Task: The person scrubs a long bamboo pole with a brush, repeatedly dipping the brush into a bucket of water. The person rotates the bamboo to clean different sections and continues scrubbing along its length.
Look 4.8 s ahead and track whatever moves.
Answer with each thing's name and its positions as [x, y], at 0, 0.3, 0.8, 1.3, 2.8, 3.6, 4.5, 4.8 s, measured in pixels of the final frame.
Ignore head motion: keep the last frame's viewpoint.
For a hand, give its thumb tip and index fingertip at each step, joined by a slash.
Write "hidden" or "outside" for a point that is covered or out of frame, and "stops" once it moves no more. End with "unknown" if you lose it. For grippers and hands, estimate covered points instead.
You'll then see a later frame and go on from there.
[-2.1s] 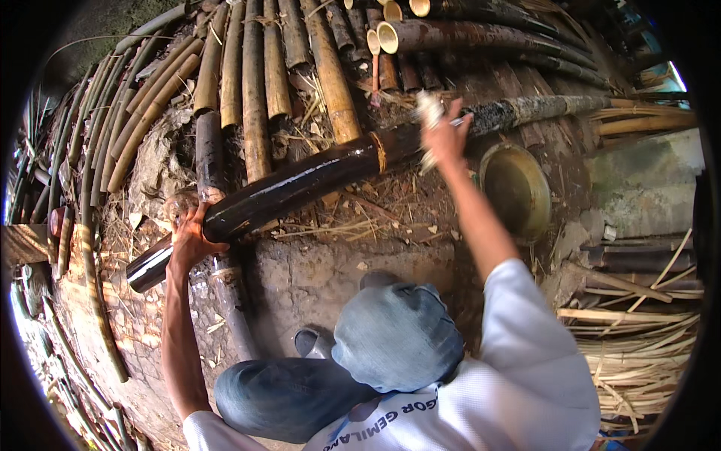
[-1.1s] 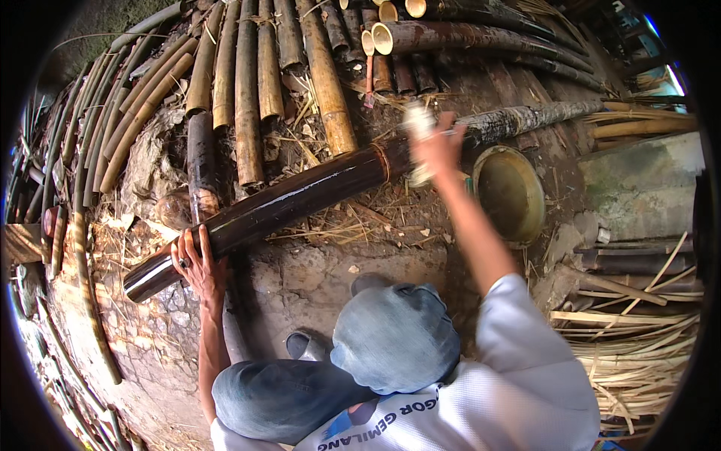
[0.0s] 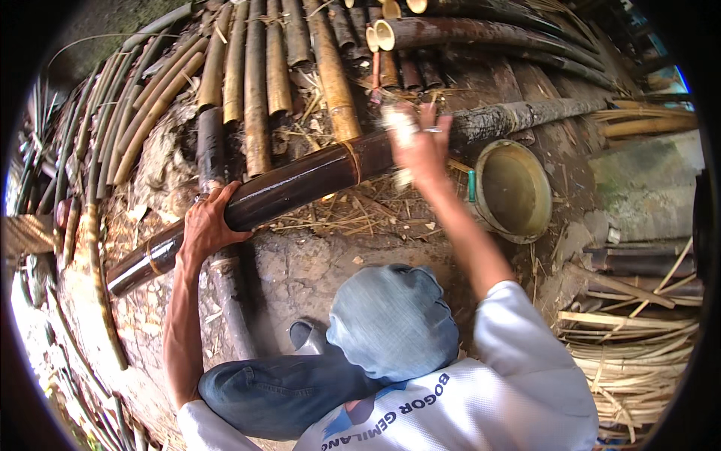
long dark bamboo pole: [377, 153] [357, 153] [368, 163] [362, 163] [360, 173] [378, 179] [376, 170] [382, 160]
white-bristled scrub brush: [401, 140] [370, 124] [462, 109] [486, 105] [386, 141] [475, 117] [320, 160] [452, 114]
left hand: [251, 230]/[244, 179] [229, 234]/[219, 184] [236, 248]/[225, 200] [224, 251]/[211, 206] [218, 242]/[207, 212] [233, 263]/[217, 219] [228, 249]/[210, 209] [253, 245]/[236, 199]
right hand: [400, 131]/[408, 103] [370, 131]/[379, 117] [445, 117]/[460, 110] [470, 108]/[481, 95] [383, 142]/[391, 128] [451, 125]/[467, 118] [331, 163]/[348, 162] [436, 117]/[447, 114]

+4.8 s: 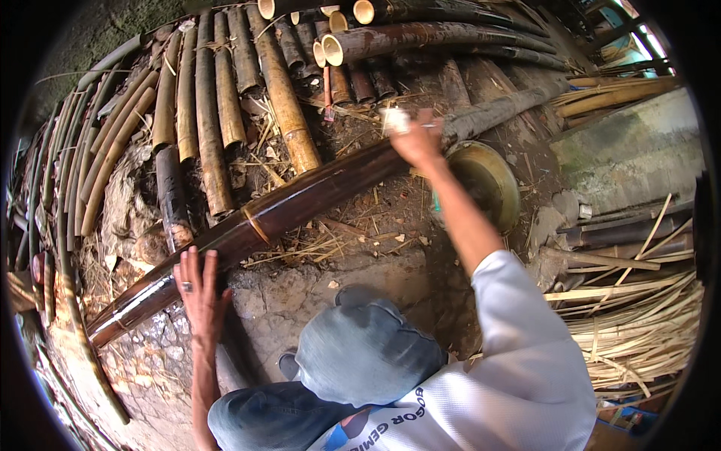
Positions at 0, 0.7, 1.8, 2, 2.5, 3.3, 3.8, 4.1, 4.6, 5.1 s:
long dark bamboo pole: [333, 183] [329, 165] [312, 171] [305, 173] [297, 170] [305, 151] [294, 162] [312, 155] [312, 137] [326, 179]
white-bristled scrub brush: [399, 125] [286, 169] [263, 182] [372, 110] [295, 165] [452, 116] [459, 179] [265, 172] [359, 100] [435, 104]
left hand: [219, 290]/[194, 247] [221, 270]/[208, 227] [210, 265]/[197, 221] [226, 273]/[195, 223] [209, 266]/[194, 216] [201, 250]/[199, 204] [209, 209]/[195, 208] [242, 153]/[244, 165] [253, 197]/[239, 150] [258, 256]/[241, 212]
right hand: [383, 130]/[394, 125] [298, 167]/[301, 142] [272, 177]/[267, 161] [368, 110]/[377, 90] [296, 169]/[291, 143] [447, 105]/[450, 113] [463, 162]/[457, 163] [260, 176]/[263, 160] [353, 104]/[373, 84] [423, 111]/[437, 97]

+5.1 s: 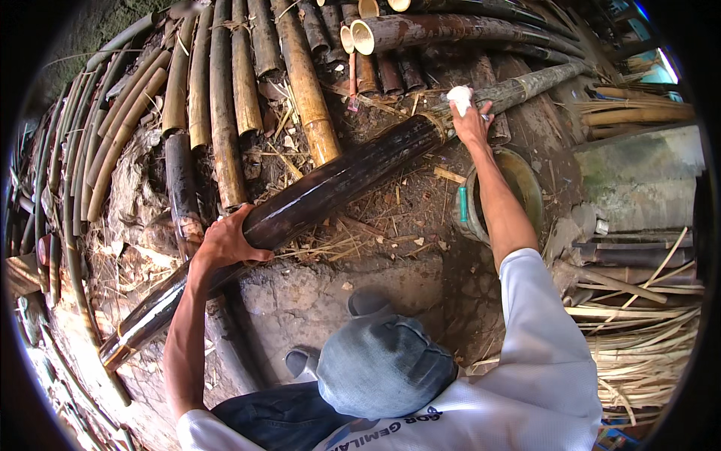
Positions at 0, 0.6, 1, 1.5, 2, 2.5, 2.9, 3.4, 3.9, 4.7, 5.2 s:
long dark bamboo pole: [344, 178] [339, 180] [337, 183] [309, 175] [315, 182] [305, 187] [293, 184] [280, 193] [314, 169] [349, 164] [329, 151]
white-bristled scrub brush: [461, 104] [397, 119] [456, 98] [378, 121] [240, 228] [219, 229] [371, 112] [315, 138] [249, 193] [467, 91] [435, 90]
left hand: [269, 258]/[252, 209] [265, 264]/[243, 211] [230, 285]/[198, 246] [205, 281]/[180, 239] [218, 284]/[195, 238] [219, 277]/[205, 234] [185, 289]/[160, 250] [180, 290]/[151, 257] [172, 299]/[149, 262] [177, 280]/[159, 245] [160, 276]/[149, 237]
right hand: [448, 110]/[464, 97] [392, 123]/[416, 104] [442, 102]/[456, 90] [373, 123]/[381, 106] [258, 220]/[241, 207] [232, 230]/[217, 210] [356, 124]/[375, 112] [305, 150]/[316, 132] [253, 199]/[248, 182] [459, 91]/[476, 82] [429, 91]/[450, 79]

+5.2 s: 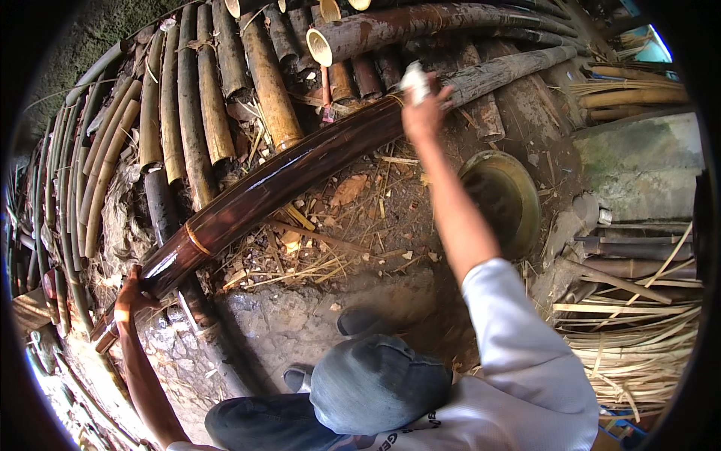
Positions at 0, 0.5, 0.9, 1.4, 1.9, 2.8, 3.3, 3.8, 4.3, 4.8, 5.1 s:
long dark bamboo pole: [310, 160] [280, 140] [309, 179] [321, 190] [282, 236] [254, 249] [246, 248] [243, 245] [245, 234] [231, 261] [239, 245]
white-bristled scrub brush: [415, 87] [365, 83] [257, 197] [233, 256] [289, 190] [310, 170] [197, 286] [175, 294] [491, 147] [486, 167] [205, 267]
left hand: [158, 308]/[142, 270] [222, 219]/[194, 163] [233, 276]/[209, 224] [239, 290]/[214, 241] [219, 335]/[190, 285] [195, 348]/[158, 327] [191, 336]/[161, 309] [190, 330]/[165, 306] [187, 336]/[155, 302] [194, 325]/[162, 301] [166, 279]/[173, 268]
right hand: [407, 89]/[431, 72] [353, 93]/[363, 69] [263, 204]/[253, 174] [251, 254]/[236, 229] [293, 217]/[306, 173] [309, 173]/[314, 148] [208, 286]/[184, 270] [181, 306]/[170, 281] [484, 137]/[495, 144] [493, 152]/[481, 149] [208, 278]/[201, 252]

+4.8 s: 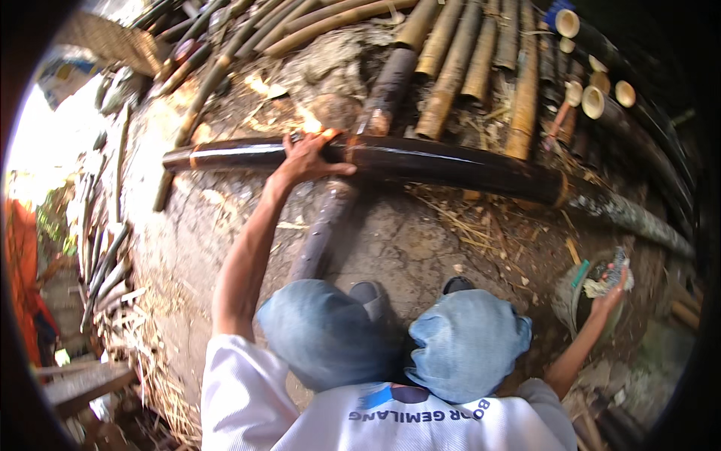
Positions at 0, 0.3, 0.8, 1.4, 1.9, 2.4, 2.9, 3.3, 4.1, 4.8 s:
long dark bamboo pole: [434, 163] [451, 160] [530, 174] [518, 191] [474, 174] [476, 162] [478, 155] [507, 175] [505, 182] [506, 189]
white-bristled scrub brush: [611, 274] [428, 144] [619, 192] [604, 194] [515, 167] [437, 145] [465, 141] [629, 196] [480, 156] [541, 168]
left hand: [350, 173]/[337, 133] [374, 121]/[372, 123] [464, 189]/[482, 135] [377, 196]/[391, 147] [327, 188]/[336, 142] [328, 174]/[344, 126] [363, 165]/[369, 115] [388, 181]/[400, 132] [375, 190]/[382, 143] [358, 192]/[368, 141]
right hand: [623, 267]/[616, 260] [419, 153]/[439, 132] [610, 184]/[627, 185] [602, 190]/[621, 187] [509, 167]/[517, 152] [441, 153]/[442, 131] [469, 143]/[482, 122] [621, 192]/[640, 188] [484, 163]/[498, 156] [545, 182]/[559, 168]

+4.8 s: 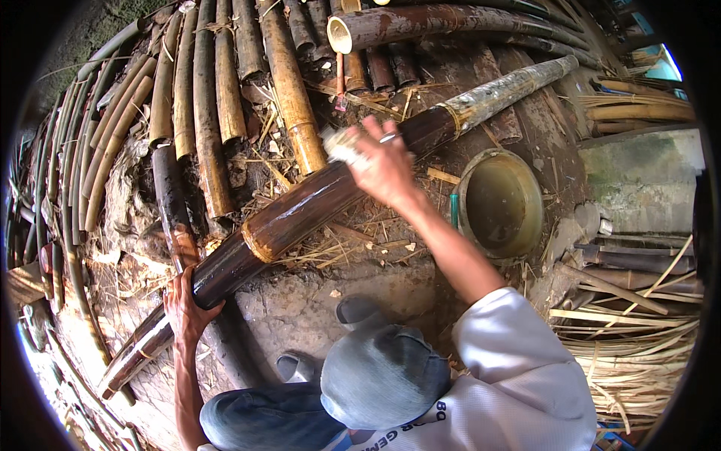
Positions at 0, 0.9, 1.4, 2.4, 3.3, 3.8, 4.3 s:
long dark bamboo pole: [332, 189] [353, 207] [334, 219] [341, 189] [338, 206] [332, 195] [324, 201]
white-bristled scrub brush: [347, 148] [467, 104] [346, 182] [471, 112] [290, 206] [313, 181] [351, 159]
left hand: [217, 305]/[187, 265] [223, 303]/[200, 294] [225, 313]/[202, 297] [209, 280]/[186, 248] [216, 296]/[189, 256] [206, 275]/[178, 244] [198, 274]/[176, 253]
right hand: [361, 158]/[365, 131] [454, 113]/[457, 96] [334, 191]/[346, 172] [460, 115]/[470, 101] [300, 211]/[308, 187] [311, 184]/[322, 170] [338, 163]/[350, 148]

